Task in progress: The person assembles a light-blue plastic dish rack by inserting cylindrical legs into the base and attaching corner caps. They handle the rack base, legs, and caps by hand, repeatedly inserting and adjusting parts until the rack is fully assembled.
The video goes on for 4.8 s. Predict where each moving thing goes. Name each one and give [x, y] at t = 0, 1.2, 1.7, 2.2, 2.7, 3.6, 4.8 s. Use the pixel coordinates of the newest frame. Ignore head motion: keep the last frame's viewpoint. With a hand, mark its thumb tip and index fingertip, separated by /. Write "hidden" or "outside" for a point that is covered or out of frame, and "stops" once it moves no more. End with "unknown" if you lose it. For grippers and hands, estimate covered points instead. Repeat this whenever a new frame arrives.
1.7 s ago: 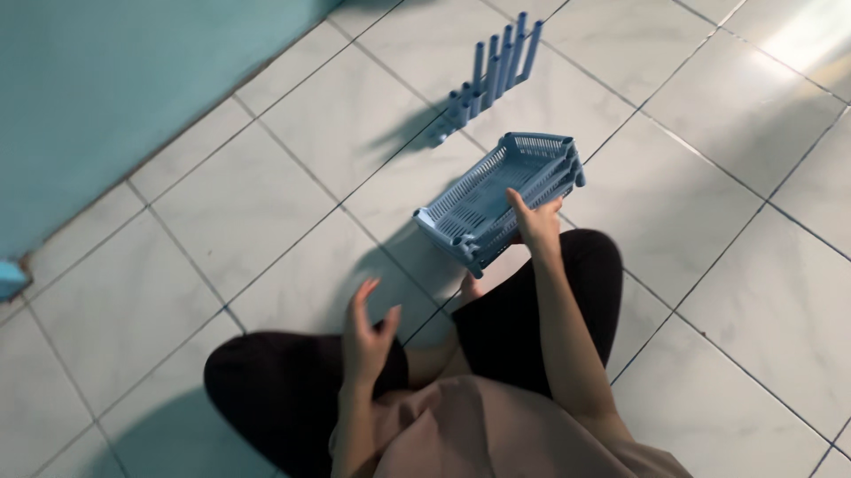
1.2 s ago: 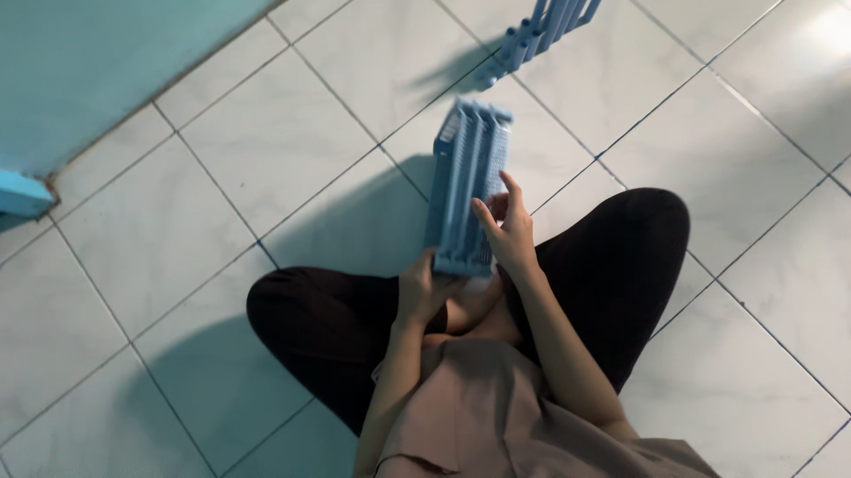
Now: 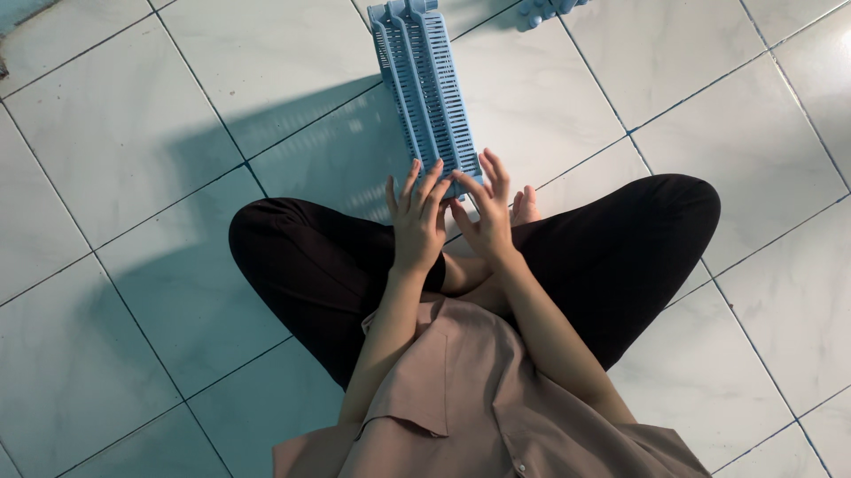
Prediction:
stack of light-blue plastic rack baskets: [425, 96] [426, 97] [420, 102] [439, 93] [453, 121] [448, 112] [439, 111]
left hand: [448, 198]/[448, 176] [452, 197]/[445, 180] [439, 210]/[404, 171] [440, 200]/[425, 192] [442, 206]/[436, 192] [476, 194]/[461, 165] [469, 192]/[467, 171]
right hand: [454, 203]/[457, 172] [455, 198]/[445, 176] [462, 220]/[491, 161] [469, 202]/[477, 170] [490, 199]/[493, 182] [467, 210]/[512, 168] [481, 186]/[505, 148]

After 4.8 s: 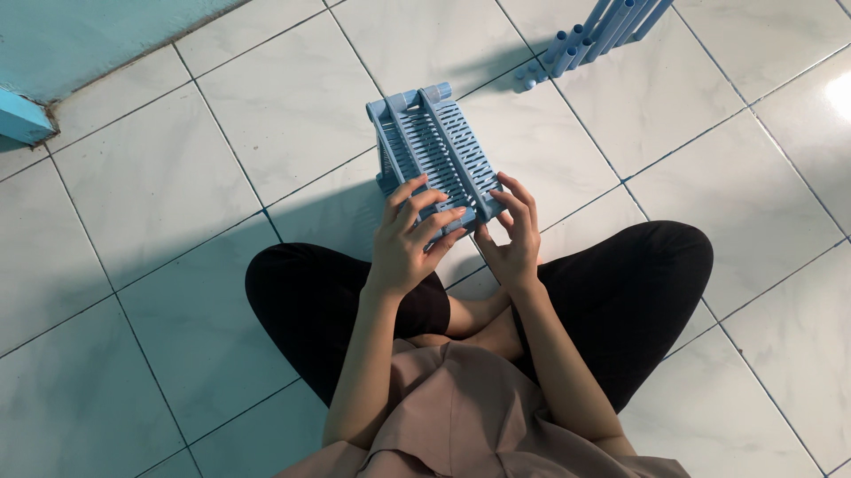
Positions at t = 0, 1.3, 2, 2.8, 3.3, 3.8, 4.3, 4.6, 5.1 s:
stack of light-blue plastic rack baskets: [433, 159] [427, 133] [411, 141] [405, 140] [400, 142] [411, 141] [404, 146] [405, 147] [430, 136]
left hand: [462, 230]/[459, 211] [425, 232]/[419, 222] [440, 229]/[414, 199] [443, 227]/[435, 214] [443, 225]/[437, 213] [443, 227]/[431, 212] [422, 268]/[402, 232] [422, 250]/[407, 241] [428, 221]/[419, 217]
right hand: [474, 224]/[493, 189] [439, 254]/[458, 199] [449, 238]/[469, 196] [440, 235]/[473, 202] [440, 232]/[461, 206] [450, 228]/[482, 196] [460, 245]/[471, 199] [455, 241]/[459, 219] [443, 241]/[457, 206]

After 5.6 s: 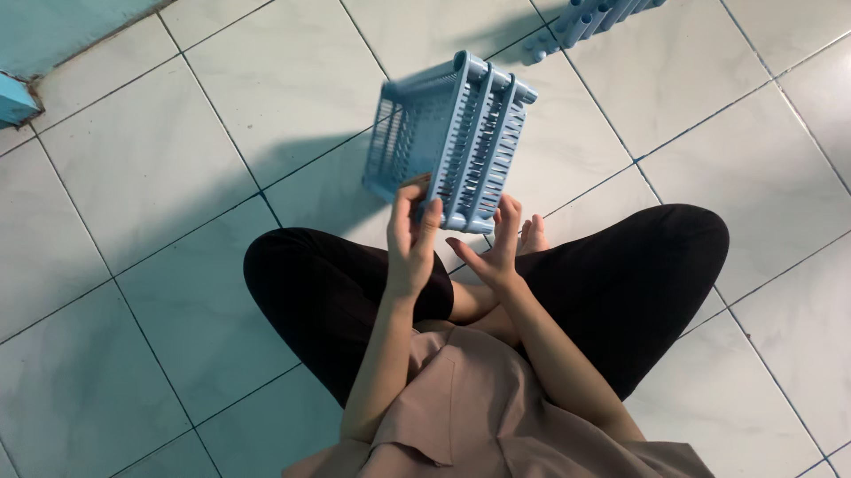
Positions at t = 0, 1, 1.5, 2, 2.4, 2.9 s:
stack of light-blue plastic rack baskets: [449, 143] [436, 147] [434, 148] [424, 141] [410, 139] [398, 121]
left hand: [435, 203]/[437, 184] [468, 221]/[472, 205] [460, 219]/[460, 205] [444, 258]/[417, 219] [440, 234]/[426, 228] [440, 220]/[427, 203]
right hand: [450, 241]/[498, 192] [476, 216]/[504, 187] [479, 209]/[501, 185] [459, 214]/[484, 181] [455, 238]/[470, 192] [446, 234]/[465, 182]

